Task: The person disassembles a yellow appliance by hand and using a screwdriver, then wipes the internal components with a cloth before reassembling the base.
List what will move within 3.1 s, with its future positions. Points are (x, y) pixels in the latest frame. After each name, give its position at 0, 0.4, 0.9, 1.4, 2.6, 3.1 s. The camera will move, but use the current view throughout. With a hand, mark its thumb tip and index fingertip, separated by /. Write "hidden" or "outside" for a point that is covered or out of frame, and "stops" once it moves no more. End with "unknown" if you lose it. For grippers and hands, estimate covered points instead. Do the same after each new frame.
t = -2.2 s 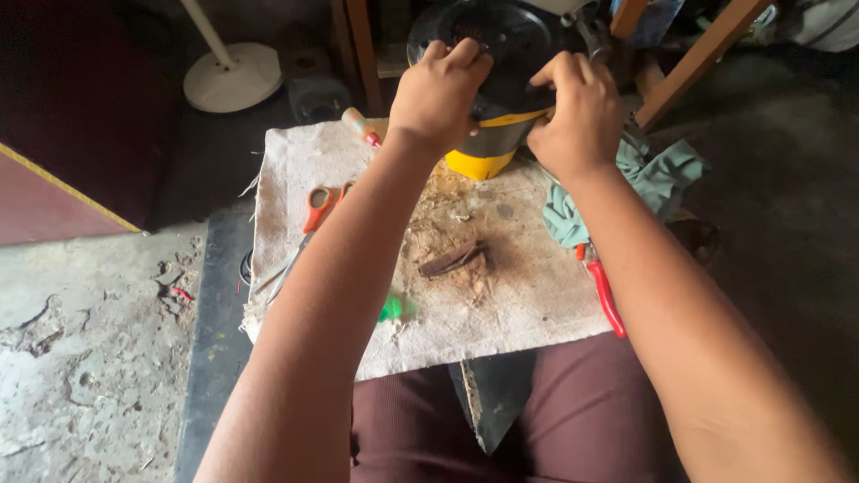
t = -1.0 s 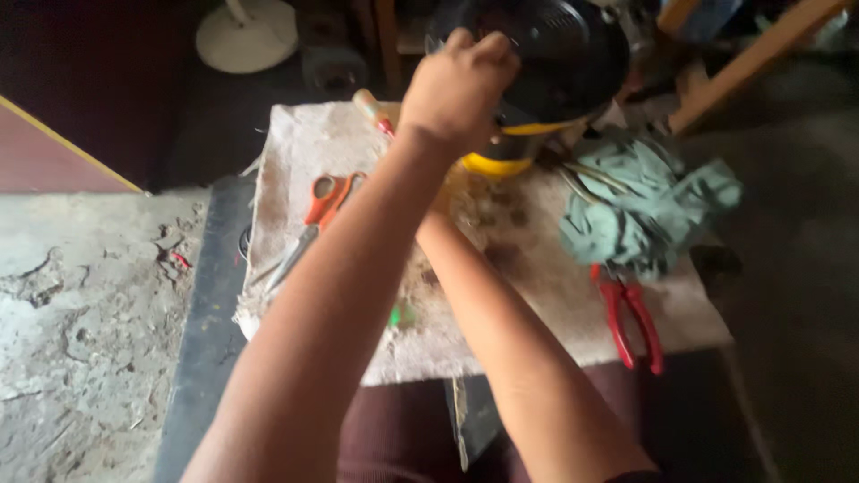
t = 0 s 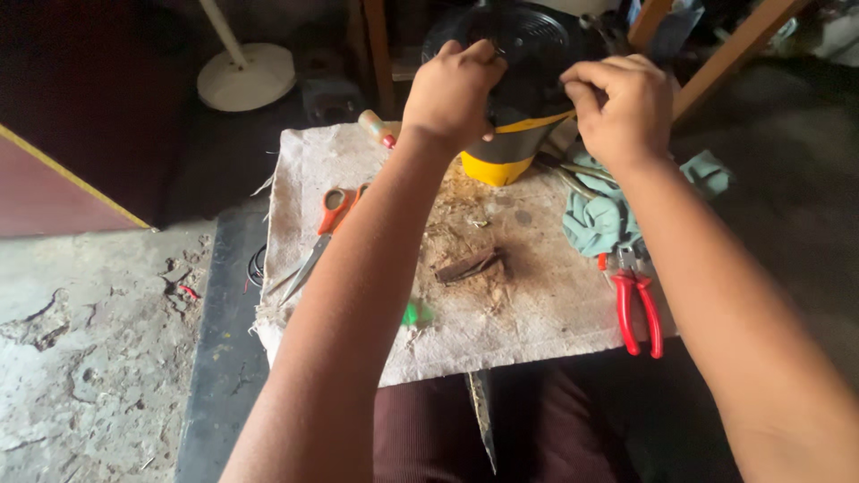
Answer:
green-handled screwdriver: (412, 314) (412, 314) (412, 314) (412, 314) (463, 197) (647, 21)
red-handled pliers: (635, 302) (635, 302) (635, 302) (635, 302) (615, 332) (639, 320)
left hand: (482, 133)/(502, 66) (482, 133)/(506, 63) (483, 134)/(506, 63) (483, 134)/(506, 64) (441, 216)/(451, 201) (548, 136)/(565, 44)
right hand: (578, 85)/(574, 77) (578, 108)/(574, 97) (573, 114)/(573, 92) (571, 141)/(579, 129) (548, 201)/(542, 190) outside

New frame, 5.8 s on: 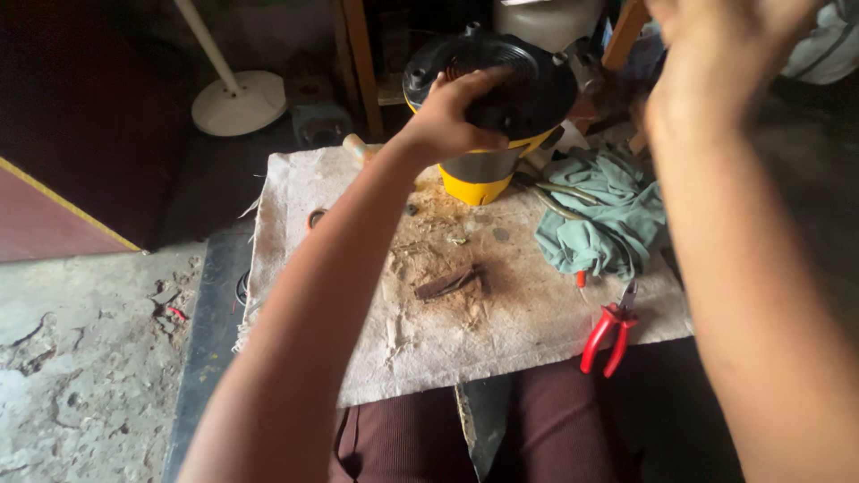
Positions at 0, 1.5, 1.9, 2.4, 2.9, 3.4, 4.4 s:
green-handled screwdriver: hidden (477, 232) (469, 235) (473, 239) (467, 249) (461, 247) (459, 248)
left hand: (500, 136)/(505, 66) (420, 256)/(418, 239) (427, 249)/(429, 238) (422, 257)/(433, 240) (426, 258)/(438, 246) (428, 259)/(430, 247) (427, 265)/(429, 251)

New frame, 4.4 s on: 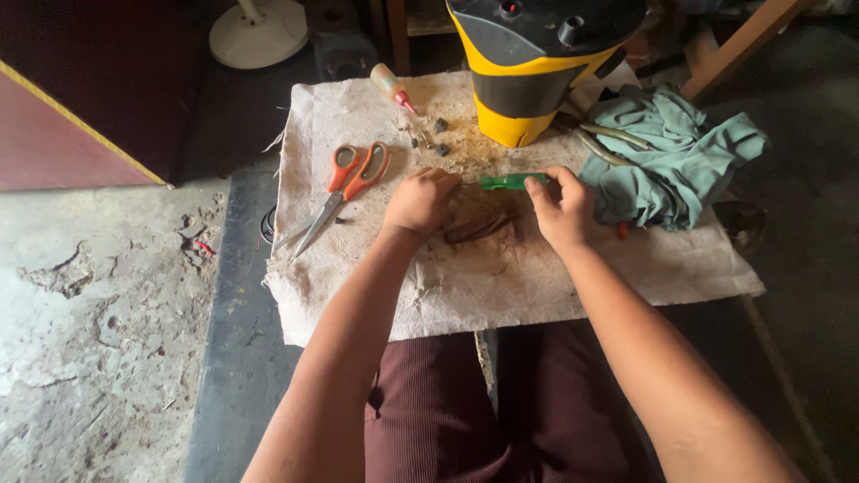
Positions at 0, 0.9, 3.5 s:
left hand: (453, 200)/(455, 185) (458, 201)/(461, 192) (560, 78)/outside
right hand: (528, 180)/(538, 181) (512, 187)/(524, 191) unknown

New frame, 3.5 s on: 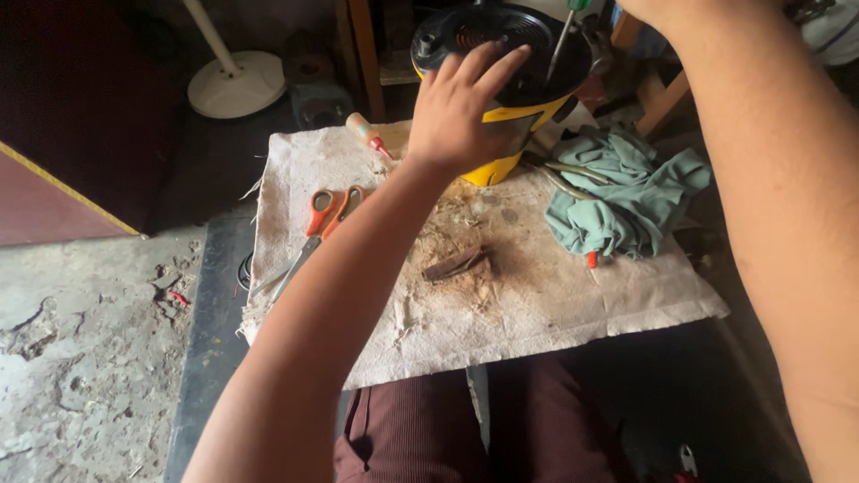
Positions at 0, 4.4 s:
left hand: (518, 130)/(521, 49) (533, 123)/(537, 70)

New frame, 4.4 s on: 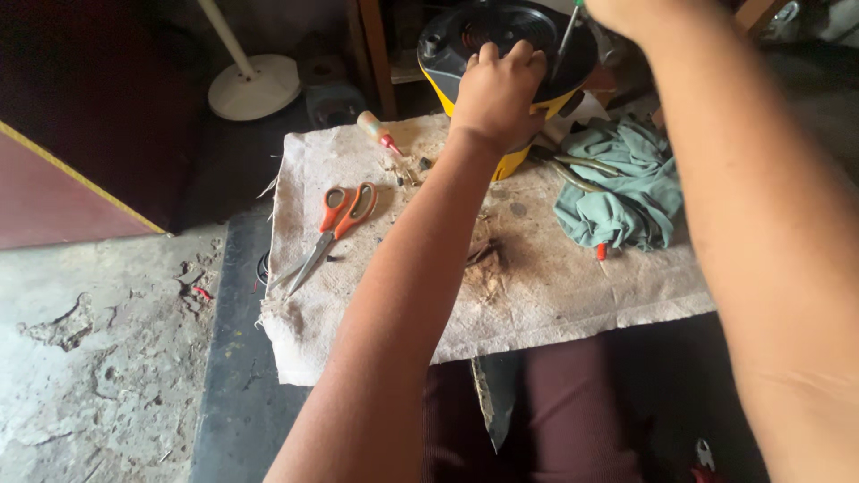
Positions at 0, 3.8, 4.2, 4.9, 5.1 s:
yellow and black mixer base: (506, 87) (504, 86) (506, 80) (505, 68) (506, 76)

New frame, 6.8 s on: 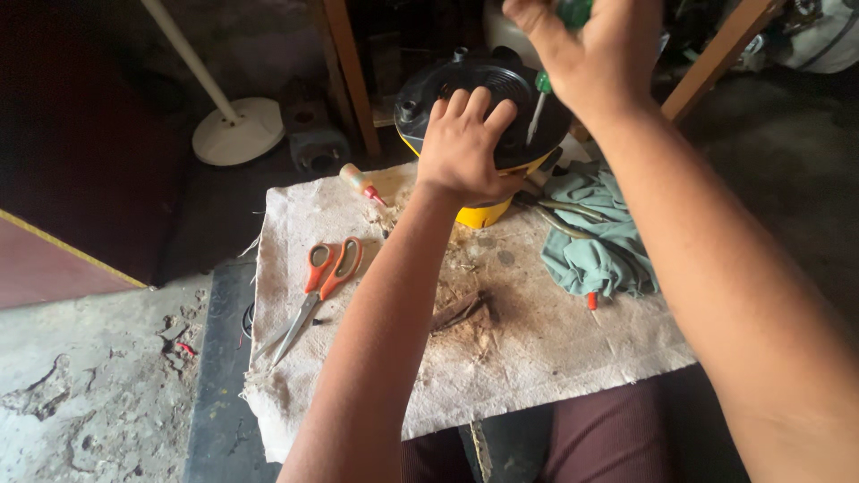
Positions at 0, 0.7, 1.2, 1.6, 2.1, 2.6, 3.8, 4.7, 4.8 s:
yellow and black mixer base: (483, 138) (485, 137) (483, 133) (482, 136) (483, 139) (415, 161) (421, 196) (480, 205) (481, 210)
green-handled screwdriver: (546, 79) (510, 282) (455, 247) (455, 247) (455, 247) (455, 247) hidden hidden hidden
grey-green cloth: (596, 235) (596, 235) (596, 235) (612, 228) (758, 91) (574, 215) (570, 205) (550, 108) (542, 110)
left hand: (521, 176)/(512, 112) (526, 172)/(515, 108) (520, 171)/(511, 104) (517, 170)/(511, 108) (517, 173)/(508, 111) (413, 220)/(375, 168) (370, 128)/(368, 122) (420, 210)/(413, 192) (466, 252)/(451, 236)
right hand: (511, 19)/outside (517, 244)/(505, 252) (546, 241)/(546, 194) (622, 211)/(646, 204) outside/(811, 15) (531, 230)/(543, 217) (480, 230)/(508, 202) (536, 163)/(530, 114) (511, 175)/(500, 134)

